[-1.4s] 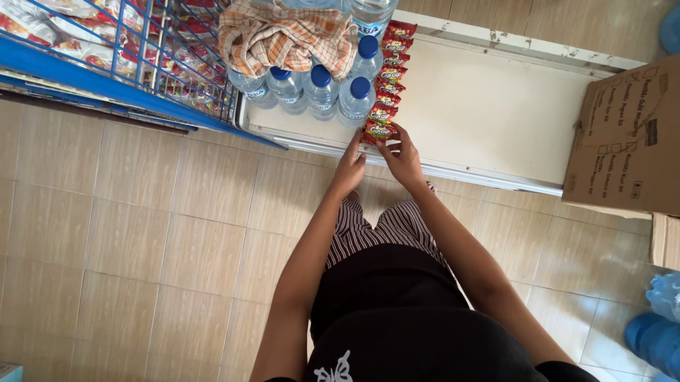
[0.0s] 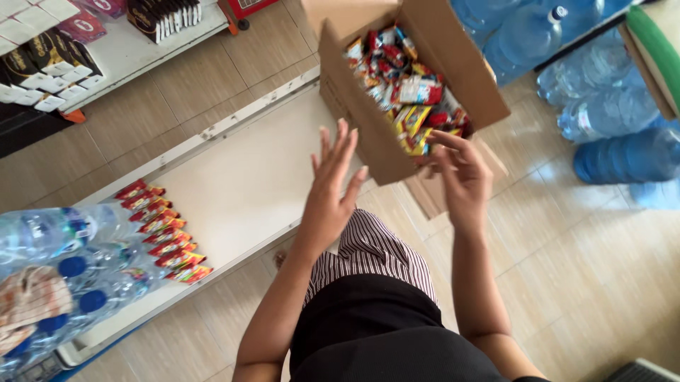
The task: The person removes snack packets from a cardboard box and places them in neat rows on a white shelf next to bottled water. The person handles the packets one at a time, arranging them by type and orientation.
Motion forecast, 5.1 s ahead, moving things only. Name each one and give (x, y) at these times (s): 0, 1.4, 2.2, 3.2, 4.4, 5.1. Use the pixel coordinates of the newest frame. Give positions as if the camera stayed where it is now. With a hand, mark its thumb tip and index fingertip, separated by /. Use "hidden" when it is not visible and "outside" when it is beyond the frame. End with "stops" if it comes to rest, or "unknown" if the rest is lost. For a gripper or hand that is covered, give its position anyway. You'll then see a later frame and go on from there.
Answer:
open cardboard box: (406, 90) (402, 106) (411, 105) (412, 102) (423, 93) (423, 93)
red Cup-cup snack packet: hidden hidden hidden hidden (457, 96) (518, 58)
yellow snack packet: hidden hidden hidden hidden (431, 87) (446, 62)
left hand: (366, 172)/(354, 130) (402, 150)/(375, 112) (421, 138)/(395, 100) (419, 138)/(394, 101) (457, 108)/(405, 72) (460, 83)/(421, 44)
right hand: (436, 150)/(434, 134) (412, 111)/(396, 70) (469, 111)/(452, 80) (420, 117)/(421, 89) (471, 107)/(462, 73) (528, 69)/(537, 39)

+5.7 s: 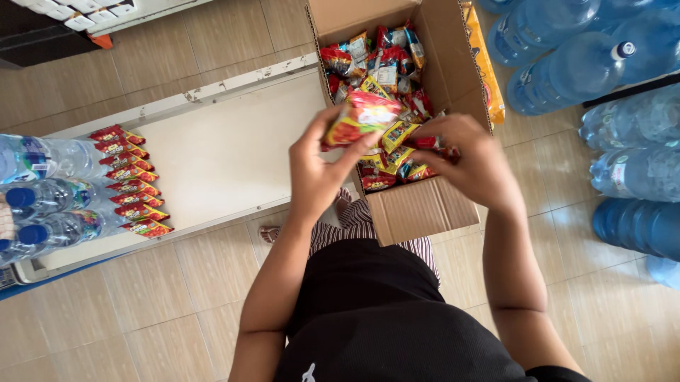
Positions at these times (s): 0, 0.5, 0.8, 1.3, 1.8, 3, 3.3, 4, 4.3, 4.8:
red Cup-cup snack packet: (361, 119) (337, 118) (341, 120) (374, 108) (377, 120) (274, 135) (249, 163) (145, 237) (100, 257) (46, 274)
red Cup-cup snack packet: hidden hidden (414, 123) (401, 130) (399, 143) (303, 140) (274, 159) (151, 221) (108, 243) (61, 262)
red Cup-cup snack packet: hidden hidden hidden hidden hidden (395, 153) (321, 196) (182, 228) (157, 232) (139, 200)
left hand: (373, 139)/(357, 110) (343, 130)/(331, 101) (345, 133)/(333, 110) (382, 138)/(365, 103) (396, 165)/(367, 110) (306, 158)/(276, 124) (277, 181)/(252, 148) (152, 242)/(148, 223) (108, 263)/(99, 241) (52, 275)/(48, 255)
right hand: (415, 159)/(418, 133) (397, 165)/(393, 145) (433, 124)/(428, 120) (414, 142)/(415, 113) (422, 117)/(423, 125) (427, 137)/(426, 135) (339, 165)/(341, 161) (169, 207)/(177, 201) (148, 239)/(150, 206) (133, 209)/(137, 194)

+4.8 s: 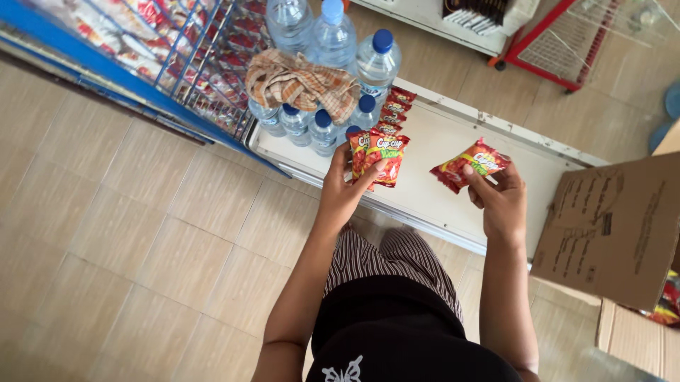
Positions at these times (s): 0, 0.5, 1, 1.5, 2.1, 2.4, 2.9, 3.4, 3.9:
red Cup-cup snack packet: (359, 155) (367, 131) (371, 129) (365, 135) (361, 140) (364, 141) (355, 147) (324, 157) (281, 212)
red Cup-cup snack packet: (385, 158) (391, 134) (394, 127) (390, 132) (386, 136) (389, 139) (378, 142) (347, 148) (303, 198)
red Cup-cup snack packet: (471, 166) (452, 131) (421, 103) (415, 94) (417, 101) (418, 100) (427, 87) stops
left hand: (381, 165)/(364, 141) (388, 140)/(372, 120) (393, 133)/(372, 116) (390, 138)/(367, 124) (384, 143)/(362, 129) (388, 144)/(366, 132) (375, 149)/(354, 135) (346, 160)/(318, 146) (302, 215)/(275, 200)
right hand: (466, 169)/(475, 161) (455, 128)/(465, 121) (427, 100)/(435, 88) (417, 96)/(427, 85) (423, 100)/(431, 83) (422, 99)/(431, 82) (409, 105)/(419, 80) (351, 139)/(344, 124) (303, 174)/(302, 175)

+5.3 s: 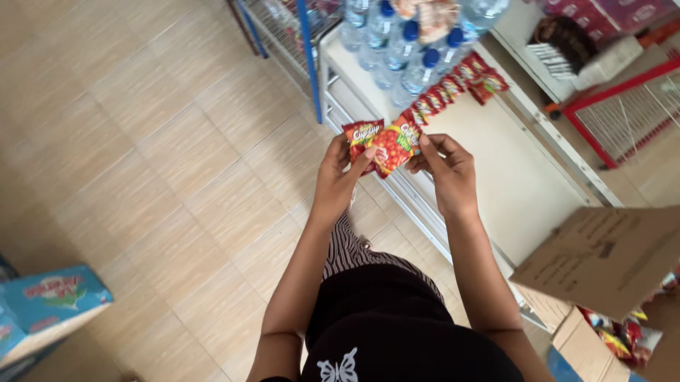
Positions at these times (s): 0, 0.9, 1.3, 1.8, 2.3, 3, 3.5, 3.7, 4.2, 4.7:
red Cup-cup snack packet: (362, 142) (462, 77) (469, 62) (473, 60) (476, 60) (501, 89) (500, 107) (491, 101) stops
red Cup-cup snack packet: (395, 145) (516, 102) (490, 92) (493, 88) (494, 86) (498, 94) stops
left hand: (370, 152)/(362, 132) (451, 89)/(448, 79) (457, 76)/(453, 70) (460, 74)/(458, 67) (463, 74)/(461, 67) (485, 109)/(485, 92) (475, 97)/(478, 91) (470, 95)/(472, 90) (459, 104)/(463, 100) (460, 107)/(463, 102)
right hand: (425, 141)/(416, 141) (530, 101)/(534, 97) (500, 89)/(503, 85) (504, 85)/(511, 83) (504, 87)/(515, 83) (498, 112)/(501, 102) (495, 118)/(502, 118) (486, 113)/(492, 114) (483, 115)/(498, 115) (489, 122)/(511, 121)

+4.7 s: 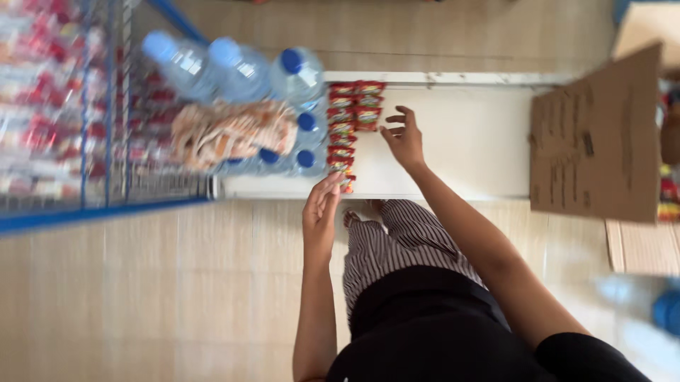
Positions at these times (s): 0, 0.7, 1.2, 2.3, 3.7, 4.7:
open cardboard box: (616, 143) (616, 143) (622, 155) (629, 150) stops
red Cup-cup snack packet: hidden hidden hidden hidden (673, 184) (571, 176)
red Cup-cup snack packet: hidden hidden hidden hidden (660, 163) (552, 165)
left hand: (336, 190)/(337, 176) (624, 179)/(642, 157) (641, 181)/(667, 160) outside outside/(655, 175) (585, 201)/(556, 170)
right hand: (382, 128)/(398, 108) outside outside outside (669, 174)/outside (655, 221)/outside

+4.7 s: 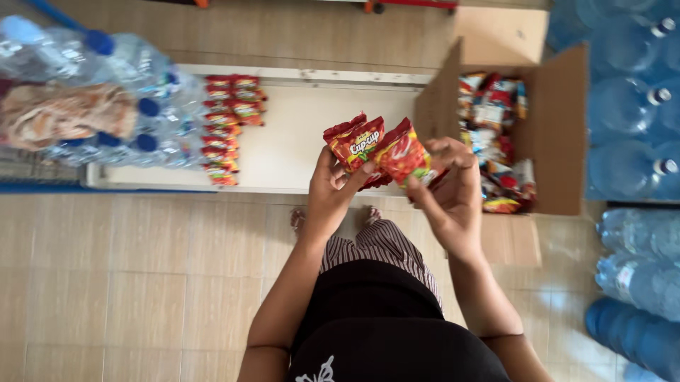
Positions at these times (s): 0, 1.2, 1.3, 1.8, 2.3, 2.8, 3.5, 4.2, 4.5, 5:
red Cup-cup snack packet: (361, 144) (148, 164) (148, 164) (153, 173) (184, 168) (265, 127) (261, 131) (258, 131) (238, 132) (238, 132)
red Cup-cup snack packet: (342, 135) (136, 158) (135, 158) (140, 167) (174, 164) (162, 179) (170, 189) (179, 187) (185, 185) (237, 175)
red Cup-cup snack packet: (407, 157) (259, 118) (259, 117) (257, 119) (237, 117) stops
left hand: (369, 167)/(355, 141) (166, 174)/(159, 159) (167, 174)/(158, 159) (171, 183)/(159, 163) (200, 181)/(184, 161) (162, 184)/(165, 177) (166, 192)/(172, 181) (177, 191)/(183, 181) (180, 190)/(188, 179) (235, 195)/(229, 175)
right hand: (409, 179)/(434, 159) (264, 124)/(262, 107) (264, 124)/(262, 107) (262, 128)/(268, 100) (215, 164)/(213, 147) (272, 125)/(280, 120) (266, 133)/(278, 122) (265, 139)/(282, 122) (248, 148)/(260, 132) (244, 174)/(243, 160)

